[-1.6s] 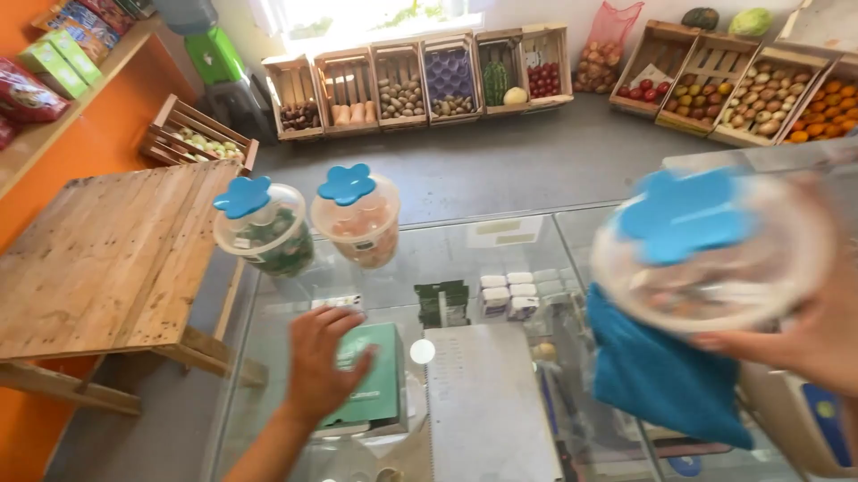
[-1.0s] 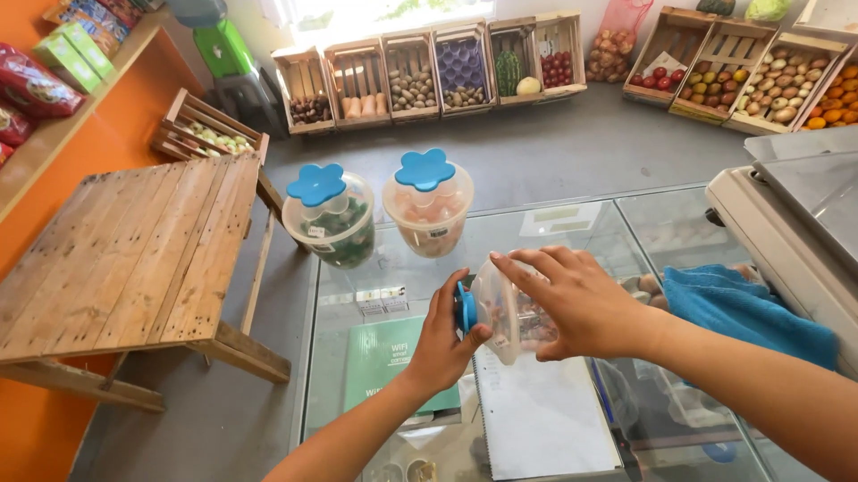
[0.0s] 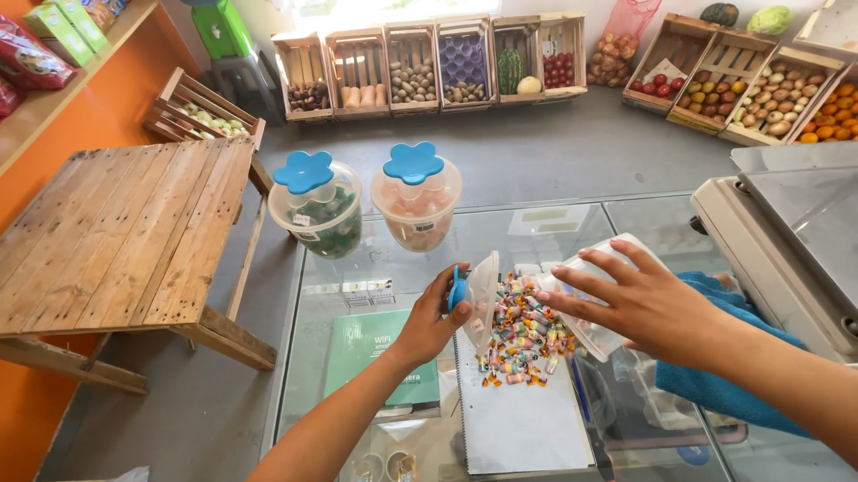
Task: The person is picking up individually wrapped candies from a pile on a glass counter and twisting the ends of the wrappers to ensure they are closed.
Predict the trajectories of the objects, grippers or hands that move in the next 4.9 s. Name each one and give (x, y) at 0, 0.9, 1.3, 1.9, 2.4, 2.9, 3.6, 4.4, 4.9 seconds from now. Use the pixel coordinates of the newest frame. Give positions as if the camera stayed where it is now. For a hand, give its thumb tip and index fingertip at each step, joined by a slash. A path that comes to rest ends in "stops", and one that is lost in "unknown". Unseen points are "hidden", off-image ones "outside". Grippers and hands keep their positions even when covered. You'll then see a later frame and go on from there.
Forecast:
clear plastic tub with blue and orange label: (606, 295) (628, 262) (640, 319) (567, 215) (645, 285) (635, 254) (646, 280) (644, 268) (651, 276)
clear lid with blue flower cap: (475, 297) (380, 312) stops
blue cleaning cloth: (731, 355) (731, 355) (731, 355) (702, 352) (618, 259) (628, 271) (641, 288) (636, 282) (646, 290)
left hand: (468, 301)/(466, 268) (399, 334)/(389, 276) (546, 295)/(637, 314) (490, 204)/(550, 207) (574, 276)/(564, 223) (531, 248)/(503, 164) (510, 209)/(482, 165) (501, 205)/(468, 171) (553, 291)/(518, 163)
right hand: (629, 345)/(544, 294) (631, 337)/(712, 199) (802, 334)/(774, 273) (710, 400)/(672, 352) (599, 302)/(596, 271) (602, 265)/(594, 211) (622, 284)/(623, 234) (597, 292)/(590, 239) (624, 317)/(599, 260)

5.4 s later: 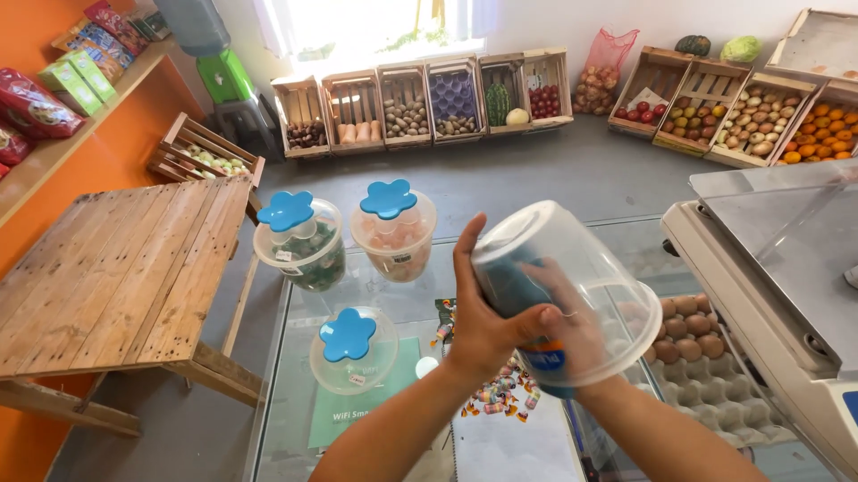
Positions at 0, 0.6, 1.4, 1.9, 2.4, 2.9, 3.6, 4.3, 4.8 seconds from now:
clear plastic tub with blue and orange label: (564, 297) (510, 249) (566, 240) (539, 296) (502, 260) (520, 280) (493, 238) (535, 227) (517, 247)
blue cleaning cloth: (526, 297) (619, 261) (626, 238) (579, 282) (578, 266) (549, 302) (650, 314) (679, 308) (679, 308)
left hand: (546, 316)/(479, 221) (470, 242)/(450, 214) (463, 257)/(462, 186) (469, 295)/(485, 190) (504, 271)/(473, 215) (426, 267)/(505, 215) (399, 237)/(485, 238) (461, 243)/(490, 259) (499, 317)/(497, 304)
right hand: (562, 298)/(521, 269) (632, 332)/(647, 282) (575, 240)/(607, 241) (543, 266)/(576, 235) (563, 277)/(573, 249) (530, 309)/(534, 296) (640, 323)/(647, 296) (524, 293)/(547, 209) (507, 295)/(547, 228)

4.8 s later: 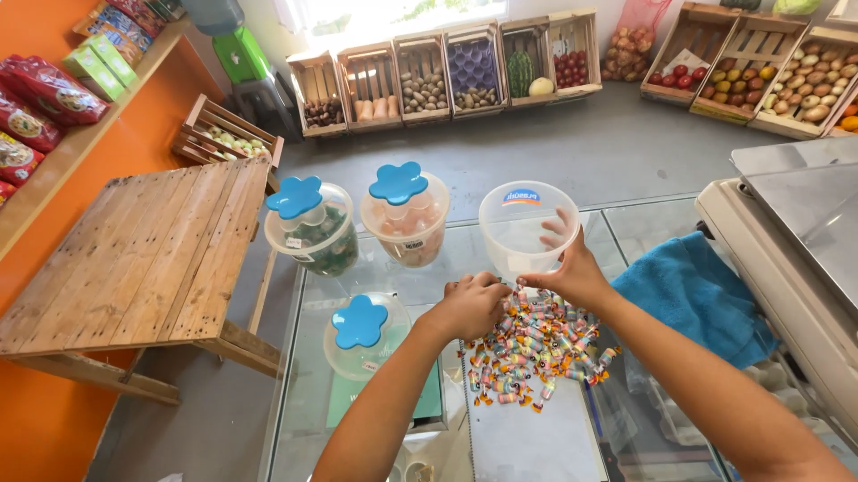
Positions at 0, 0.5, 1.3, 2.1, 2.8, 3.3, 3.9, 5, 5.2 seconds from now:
wrapped striped candy: hidden hidden (553, 301) (550, 295) (532, 266) hidden hidden hidden hidden
wrapped striped candy: hidden hidden hidden hidden hidden hidden (537, 314) (536, 283) (555, 285)
left hand: (508, 306)/(508, 292) (503, 316)/(501, 311) (537, 311)/(546, 301) (546, 292)/(553, 307) (530, 272)/(527, 242) (504, 319)/(492, 319) (524, 320)/(523, 315) (537, 292)/(535, 270) (546, 296)/(550, 276)
right hand: (517, 284)/(562, 212) (528, 296)/(564, 226) (560, 311)/(547, 311) (580, 286)/(572, 275) (557, 272)/(551, 281) (553, 258)/(551, 251) (550, 306)/(540, 304) (550, 303)/(554, 282) (566, 285)/(558, 290)

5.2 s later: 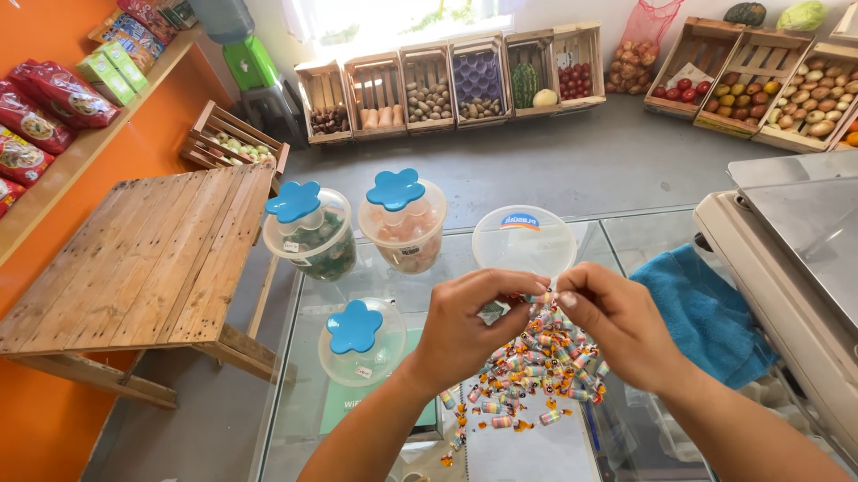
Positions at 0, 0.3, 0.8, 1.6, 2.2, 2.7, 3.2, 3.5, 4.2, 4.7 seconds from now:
wrapped striped candy: (547, 293) (535, 294) (516, 258) hidden hidden hidden hidden hidden hidden hidden
wrapped striped candy: hidden hidden hidden (542, 320) (543, 304) (545, 306) (503, 252) hidden hidden hidden
left hand: (537, 305)/(542, 284) (530, 288)/(528, 283) (514, 260)/(509, 247) (523, 314)/(528, 296) (538, 300)/(537, 315) (538, 303)/(527, 304) (499, 247)/(506, 235) (509, 270)/(517, 260) (534, 290)/(542, 297) (538, 306)/(535, 300)
right hand: (559, 293)/(551, 298) (558, 289)/(551, 289) (565, 280)/(564, 274) (563, 327)/(557, 319) (555, 324)/(553, 319) (562, 305)/(546, 272) (562, 311)/(547, 303) (564, 313)/(561, 308) (563, 290)/(551, 309) (554, 302)/(539, 296)

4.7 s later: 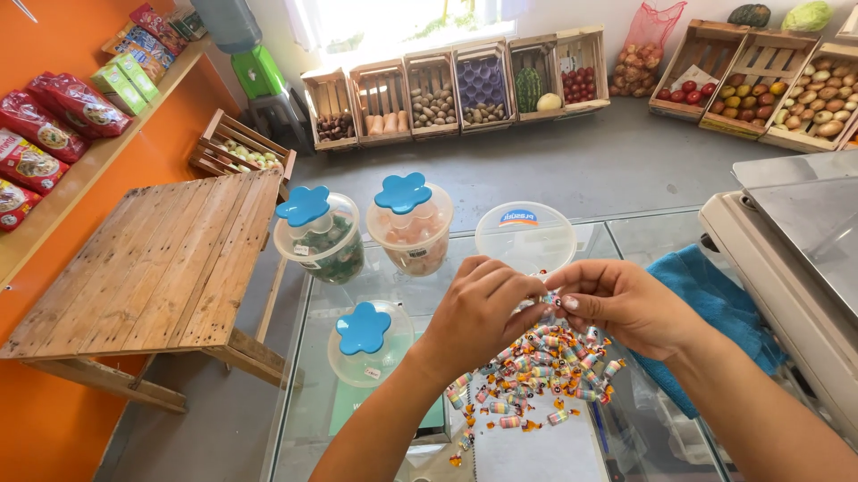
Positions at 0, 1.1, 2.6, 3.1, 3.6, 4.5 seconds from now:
wrapped striped candy: hidden hidden (566, 306) (560, 297) (548, 242) hidden
left hand: (548, 302)/(545, 296) (521, 343)/(512, 319) (550, 299)/(557, 299) (547, 299)/(556, 300) (514, 264)/(506, 252) (510, 316)/(495, 312)
right hand: (564, 300)/(548, 294) (590, 313)/(574, 306) (568, 310)/(562, 296) (569, 303)/(556, 287) (568, 245)/(562, 242) (538, 335)/(533, 324)

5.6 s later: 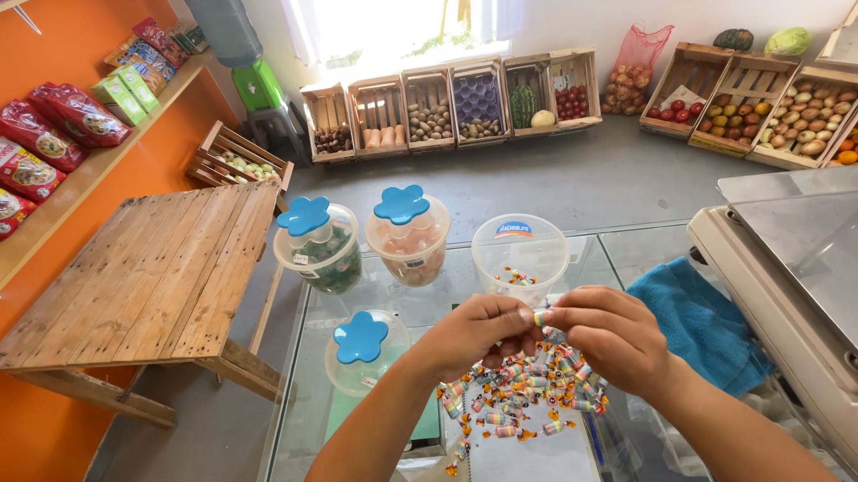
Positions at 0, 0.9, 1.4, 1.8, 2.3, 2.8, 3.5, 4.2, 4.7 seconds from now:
wrapped striped candy: (540, 319) (531, 259) hidden hidden hidden hidden hidden hidden hidden
wrapped striped candy: hidden hidden (532, 325) (539, 322) (542, 321) (542, 307) hidden hidden hidden
wrapped striped candy: hidden hidden hidden hidden hidden hidden hidden (521, 322) (544, 312)
left hand: (533, 317)/(540, 339) (510, 294)/(515, 251) (520, 323)/(516, 305) (528, 338)/(521, 313) (534, 313)/(532, 332) (539, 315)/(522, 309) (494, 366)/(484, 338) (514, 329)/(511, 319) (534, 311)/(537, 331)
right hand: (557, 330)/(562, 343) (549, 259)/(547, 255) (560, 337)/(549, 327) (549, 333)/(544, 320) (548, 329)/(554, 329) (565, 306)/(552, 304) (546, 277)/(530, 262) (534, 330)/(524, 318) (558, 324)/(551, 321)

